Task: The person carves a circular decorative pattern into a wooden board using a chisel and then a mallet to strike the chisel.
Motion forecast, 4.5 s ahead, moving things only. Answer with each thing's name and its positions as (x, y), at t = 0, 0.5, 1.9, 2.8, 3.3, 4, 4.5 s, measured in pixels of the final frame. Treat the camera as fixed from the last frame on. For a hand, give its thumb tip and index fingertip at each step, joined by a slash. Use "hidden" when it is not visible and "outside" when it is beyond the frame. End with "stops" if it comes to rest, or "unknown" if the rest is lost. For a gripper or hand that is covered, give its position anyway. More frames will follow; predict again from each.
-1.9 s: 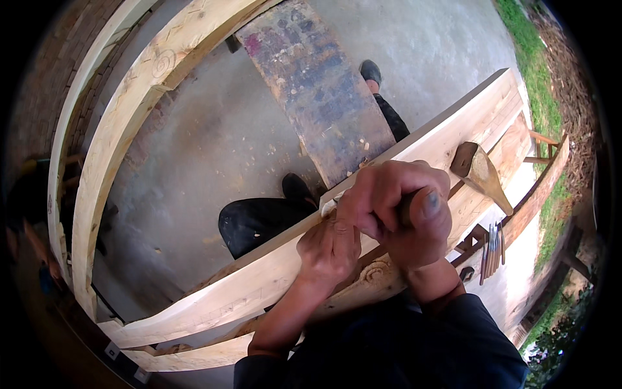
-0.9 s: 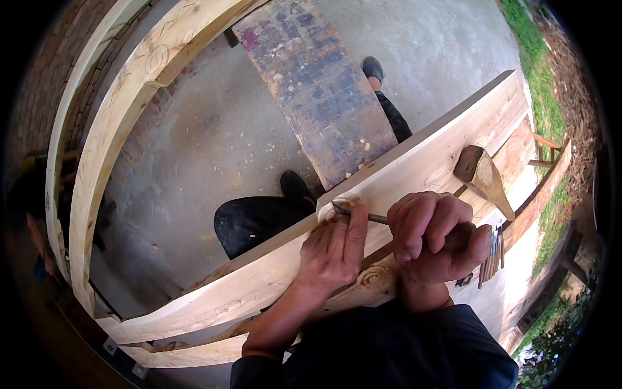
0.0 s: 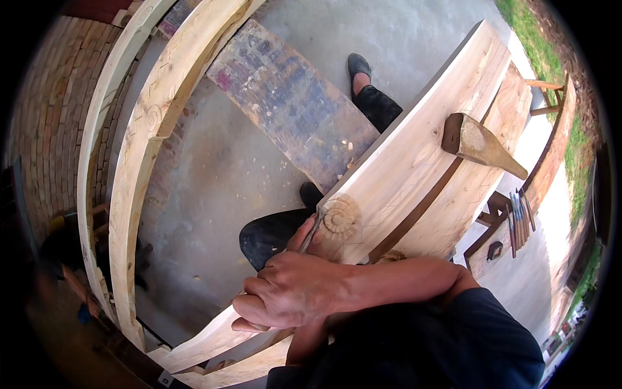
steel chisel with wooden handle: (301, 251) (301, 250) (397, 199) (364, 190) (348, 193) (306, 190) (303, 190)
left hand: (327, 231)/(309, 217) (329, 230)/(312, 217) (366, 246)/(349, 242) (360, 233)/(349, 222) (359, 234)/(350, 223) (320, 204)/(318, 192) (319, 204)/(318, 192)
right hand: (241, 319)/(268, 300) (238, 316)/(265, 299) (469, 145)/(453, 173) (424, 116)/(409, 160) (399, 124)/(391, 171) (310, 85)/(308, 172) (298, 87)/(305, 173)

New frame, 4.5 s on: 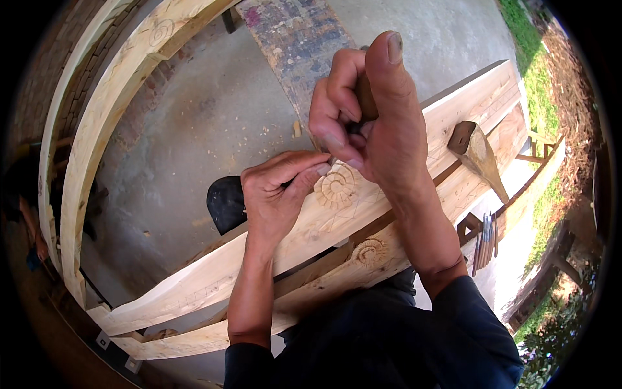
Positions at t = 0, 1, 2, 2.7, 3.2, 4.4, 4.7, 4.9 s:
steel chisel with wooden handle: (354, 126) (354, 127) (300, 89) (352, 122) (350, 121) (304, 212) (294, 237) (298, 233)
left hand: (320, 167)/(325, 153) (321, 170)/(325, 155) (310, 157)/(309, 156) (329, 158)/(336, 147) (327, 155)/(335, 149) (299, 199)/(293, 166) (304, 212)/(300, 189) (306, 209)/(302, 189)
right hand: (402, 22)/(352, 113) (396, 24)/(350, 116) (245, 51)/(276, 111) (342, 14)/(344, 90) (340, 18)/(341, 98) (220, 329)/(263, 281) (245, 340)/(268, 296) (245, 335)/(270, 293)

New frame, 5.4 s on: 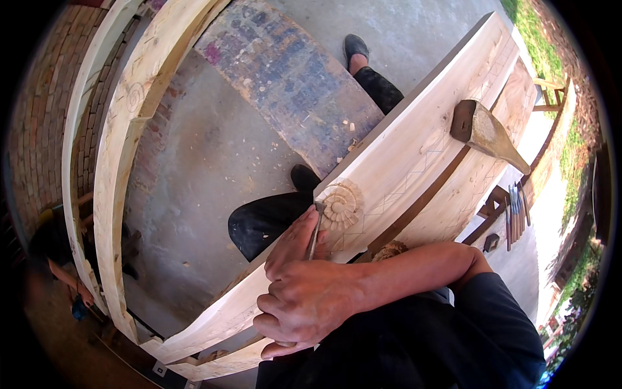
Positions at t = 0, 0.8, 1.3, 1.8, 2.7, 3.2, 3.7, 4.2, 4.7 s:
steel chisel with wooden handle: (309, 257) (306, 251) (303, 277) (314, 268) (315, 266) (314, 264) (262, 311) (306, 175) (308, 170)
left hand: (316, 230)/(310, 210) (317, 231)/(309, 213) (311, 244)/(299, 229) (323, 238)/(311, 223) (327, 237)/(311, 221) (329, 238)/(311, 220) (313, 237)/(305, 223) (318, 194)/(324, 183) unknown
right hand: (271, 352)/(290, 315) (261, 353)/(282, 316) (270, 357)/(279, 322) (285, 357)/(303, 326) (285, 356)/(303, 324) (283, 355)/(302, 325) (220, 357)/(265, 308) (247, 56)/(296, 144) (246, 57)/(290, 137)

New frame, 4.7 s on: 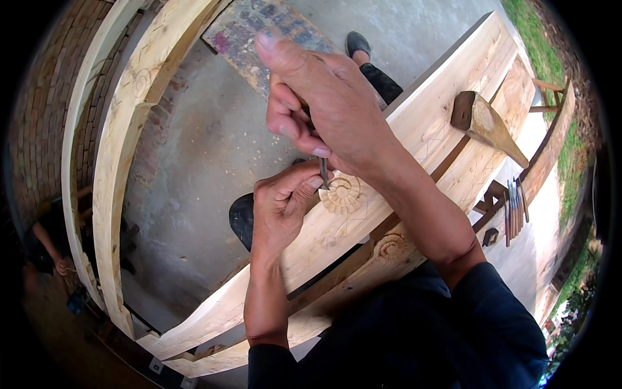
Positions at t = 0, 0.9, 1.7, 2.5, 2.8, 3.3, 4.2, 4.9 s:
steel chisel with wooden handle: (319, 144) (316, 139) (309, 153) (308, 155) (306, 156) (306, 156) (252, 132) (318, 266)
right hand: (265, 35)/(301, 114) (256, 55)/(293, 126) (236, 77)/(286, 148) (234, 79)/(287, 146) (232, 85)/(279, 149) (232, 85)/(280, 150) (193, 153)/(235, 158) (281, 357)/(301, 329)

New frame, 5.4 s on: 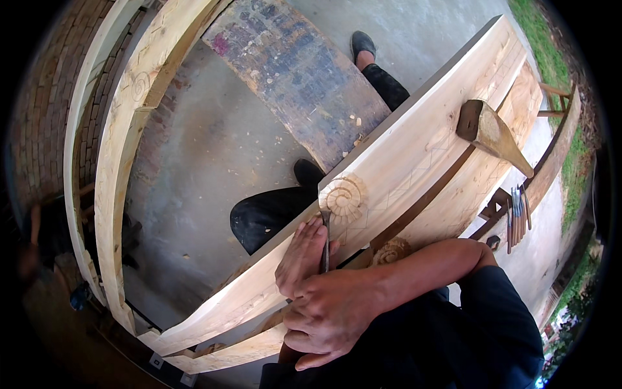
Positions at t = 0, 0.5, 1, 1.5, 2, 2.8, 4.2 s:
steel chisel with wooden handle: (325, 268) (324, 266) (324, 265) (321, 292) (362, 288) (378, 348) (508, 253)
left hand: (328, 232)/(317, 223) (328, 232)/(317, 224) (326, 232)/(316, 223) (333, 250)/(321, 239) (351, 229)/(324, 206) (370, 283)/(365, 270) (386, 264)/(393, 260)
right hand: (302, 365)/(316, 328) (302, 360)/(312, 325) (300, 363)/(312, 326) (291, 349)/(312, 332) (317, 363)/(346, 338) (334, 375)/(364, 348) (514, 252)/(507, 252)

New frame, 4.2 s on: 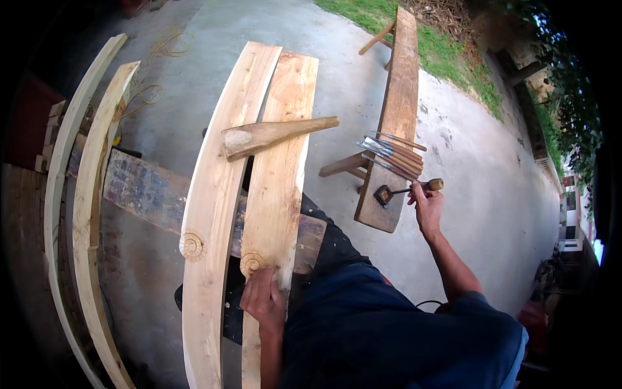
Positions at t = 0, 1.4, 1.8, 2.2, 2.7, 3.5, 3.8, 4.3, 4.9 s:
steel chisel with wooden handle: (413, 189) (165, 279) (168, 272) (172, 273) (172, 269) hidden hidden hidden (177, 299)
wooden mallet: (272, 135) (272, 135) (278, 131) (278, 133) (276, 127) (164, 257) (142, 288) (156, 234) (162, 236)
left hand: (272, 274)/(273, 267) (180, 259)/(178, 257) (179, 249)/(176, 247) (182, 249)/(178, 247) (183, 247)/(180, 246) (203, 249)/(184, 251) (214, 245)/(186, 243) (213, 246)/(190, 241) (178, 256)/(181, 255)
right hand: (417, 183)/(413, 190) (272, 157)/(273, 140) (274, 150)/(268, 116) (273, 150)/(267, 116) (269, 145)/(265, 111) (167, 262)/(117, 253) (137, 305)/(114, 320) (153, 278)/(140, 287) (163, 234)/(122, 238)

